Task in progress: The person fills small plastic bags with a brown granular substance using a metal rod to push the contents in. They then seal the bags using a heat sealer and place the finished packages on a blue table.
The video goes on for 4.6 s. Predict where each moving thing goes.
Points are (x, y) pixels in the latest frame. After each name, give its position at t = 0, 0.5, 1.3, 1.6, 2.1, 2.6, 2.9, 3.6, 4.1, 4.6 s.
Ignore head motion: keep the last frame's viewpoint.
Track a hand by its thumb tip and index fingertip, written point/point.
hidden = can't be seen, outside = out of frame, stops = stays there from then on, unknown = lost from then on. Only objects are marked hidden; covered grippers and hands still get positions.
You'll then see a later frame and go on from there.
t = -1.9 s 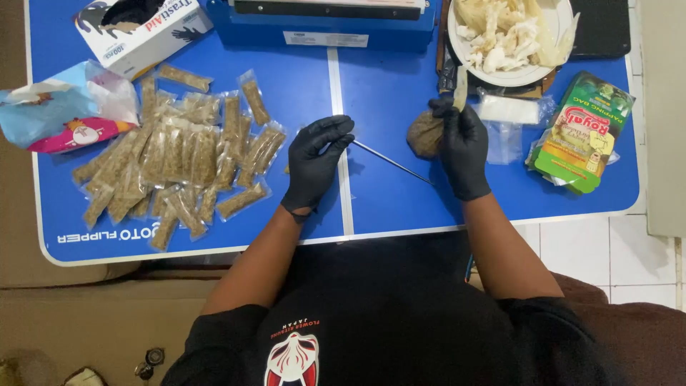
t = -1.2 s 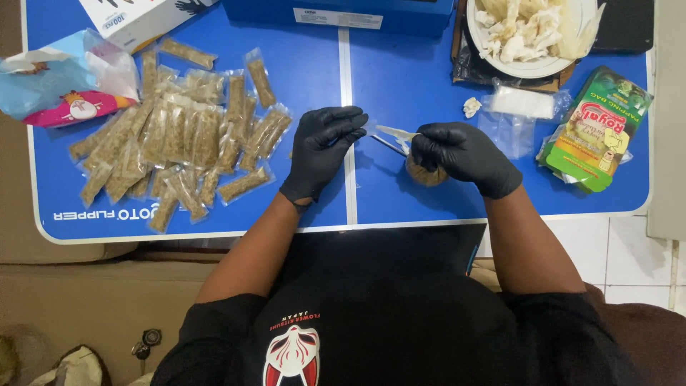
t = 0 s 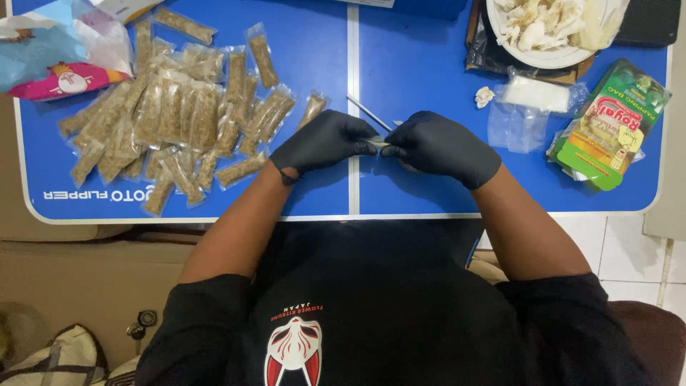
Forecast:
piping bag of brown filling: (407, 158) (399, 143) (413, 113) (410, 116) (408, 121) (403, 120) (403, 119) (408, 118) (393, 121) (389, 121)
small clear plastic sachet: (370, 146) (362, 146) (369, 118) (367, 118) (357, 129) (357, 129) (356, 129) (352, 136) (342, 135) (340, 136)
left hand: (379, 150)/(380, 139) (381, 136)/(377, 135) (386, 100)/(386, 108) (383, 100)/(385, 105) (386, 113)/(386, 114) (388, 110)/(386, 114) (378, 125)/(393, 109) (377, 122)/(378, 127) (367, 120)/(368, 127) (368, 119)/(368, 127)
right hand: (389, 152)/(385, 150) (388, 153)/(390, 137) (406, 110)/(399, 88) (399, 106)/(398, 106) (397, 118)/(398, 105) (395, 110)/(404, 121) (393, 108)/(402, 119) (394, 133)/(393, 91) (383, 129)/(387, 111) (390, 129)/(389, 113)

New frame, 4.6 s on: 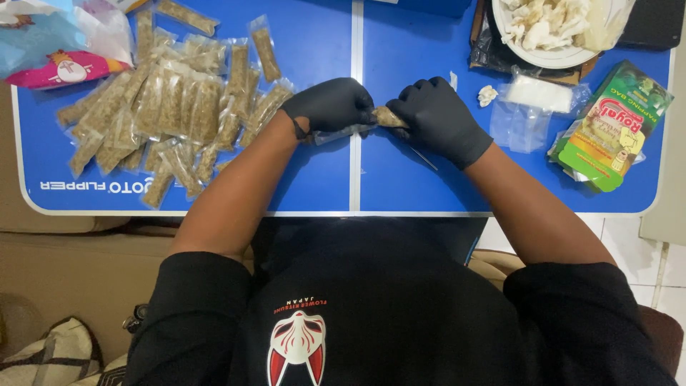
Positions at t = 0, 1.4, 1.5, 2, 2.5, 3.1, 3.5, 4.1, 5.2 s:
piping bag of brown filling: (392, 118) (391, 117) (391, 117) (391, 116) (390, 114) (381, 111) (382, 112) (381, 109) (404, 121)
left hand: (371, 115)/(371, 124) (374, 117)/(374, 123) (373, 117)/(375, 124) (375, 115)/(376, 124) (374, 124)/(372, 124) (379, 121)/(374, 128) (380, 121)/(378, 126) (379, 118)/(375, 128) (390, 118)/(390, 128)
right hand: (392, 127)/(393, 110) (392, 128)/(388, 112) (394, 126)/(389, 110) (397, 124)/(390, 111) (391, 125)/(386, 109) (386, 122)/(388, 108) (392, 118)/(395, 112) (384, 122)/(389, 115) (397, 106)/(399, 106)

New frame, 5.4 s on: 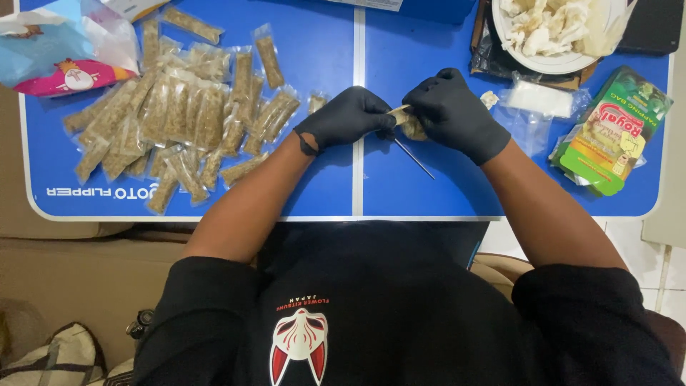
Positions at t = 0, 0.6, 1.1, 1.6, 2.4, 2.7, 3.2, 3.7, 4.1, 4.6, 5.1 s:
piping bag of brown filling: (413, 125) (477, 78) stops
small clear plastic sachet: hidden (351, 102) (373, 71) (395, 45) (387, 60) (388, 63) (389, 68) stops
left hand: (395, 122)/(397, 130) (376, 75)/(385, 86) (381, 44)/(397, 40) (408, 47)/(408, 19) (377, 77)/(386, 63) (375, 81)/(379, 76) (378, 83)/(383, 77) (378, 86)/(382, 85) (378, 86)/(381, 86) (382, 78)/(383, 82) (383, 77)/(385, 74)
right hand: (414, 116)/(410, 114) (510, 45)/(515, 71) (519, 44)/(528, 31) (391, 77)/(386, 70) (383, 83)/(385, 81) (396, 75)/(394, 74) (391, 83)/(391, 80) (390, 86)/(389, 90) (387, 86)/(386, 91) (393, 80)/(393, 85) (393, 73)/(393, 73)

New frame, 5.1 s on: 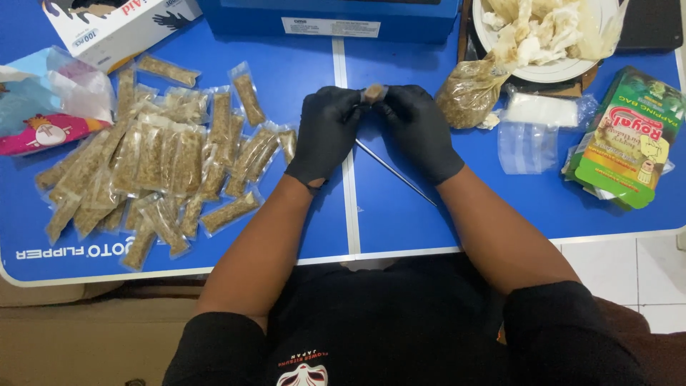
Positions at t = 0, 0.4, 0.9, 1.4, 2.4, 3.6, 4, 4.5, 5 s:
small clear plastic sachet: (374, 95) (376, 92) (376, 90) (372, 84) (381, 92) (398, 126) (392, 113) (379, 95) (378, 92)
left hand: (365, 102)/(368, 99) (368, 102)/(372, 86) (371, 103)/(375, 88) (373, 107)/(369, 92) (383, 118)/(387, 100) (394, 151)/(408, 125) (388, 131)/(396, 110) (381, 105)/(390, 84) (369, 99)/(376, 79)
right hand: (376, 97)/(376, 98) (379, 96)/(375, 98) (379, 105)/(385, 100) (371, 104)/(375, 95) (391, 98)/(390, 84) (401, 93)/(398, 78) (402, 89)/(397, 85) (388, 98)/(387, 91) (387, 98)/(387, 92)

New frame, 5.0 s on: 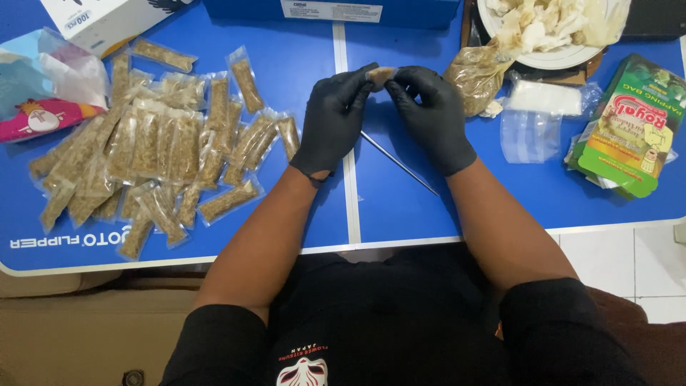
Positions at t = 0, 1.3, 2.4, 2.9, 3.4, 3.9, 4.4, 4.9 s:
small clear plastic sachet: (381, 77) (380, 74) (389, 82) (391, 83) (391, 89) (393, 104) (396, 97) (389, 116)
left hand: (371, 84)/(379, 64) (367, 86)/(375, 69) (387, 98)/(392, 77) (388, 99)/(394, 80) (391, 104)/(397, 85) (401, 121)/(408, 106) (399, 115)/(407, 104) (399, 117)/(408, 111)
right hand: (390, 84)/(389, 78) (390, 89)/(390, 88) (406, 74)/(399, 67) (403, 76)/(396, 61) (402, 74)/(393, 66) (403, 76)/(396, 67) (406, 74)/(394, 73) (397, 85)/(391, 68)

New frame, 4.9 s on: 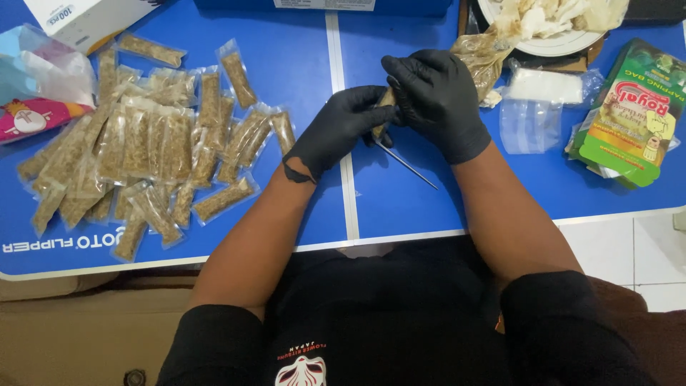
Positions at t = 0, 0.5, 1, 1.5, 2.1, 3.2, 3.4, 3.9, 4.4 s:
small clear plastic sachet: (385, 109) (393, 91) (392, 84) (388, 109) (388, 102) (397, 85) stops
left hand: (395, 110)/(404, 104) (394, 112)/(401, 99) (392, 108)/(400, 90) (394, 109)/(404, 97) (395, 109)/(404, 92) (399, 108)/(406, 96) (399, 108)/(405, 93) stops
right hand: (393, 78)/(386, 59) (411, 57)/(388, 57) (409, 59)/(391, 48) (395, 73)/(386, 62) (401, 71)/(389, 59) (413, 60)/(389, 51) (416, 61)/(389, 53) (397, 75)/(388, 65) (396, 80)/(386, 71)

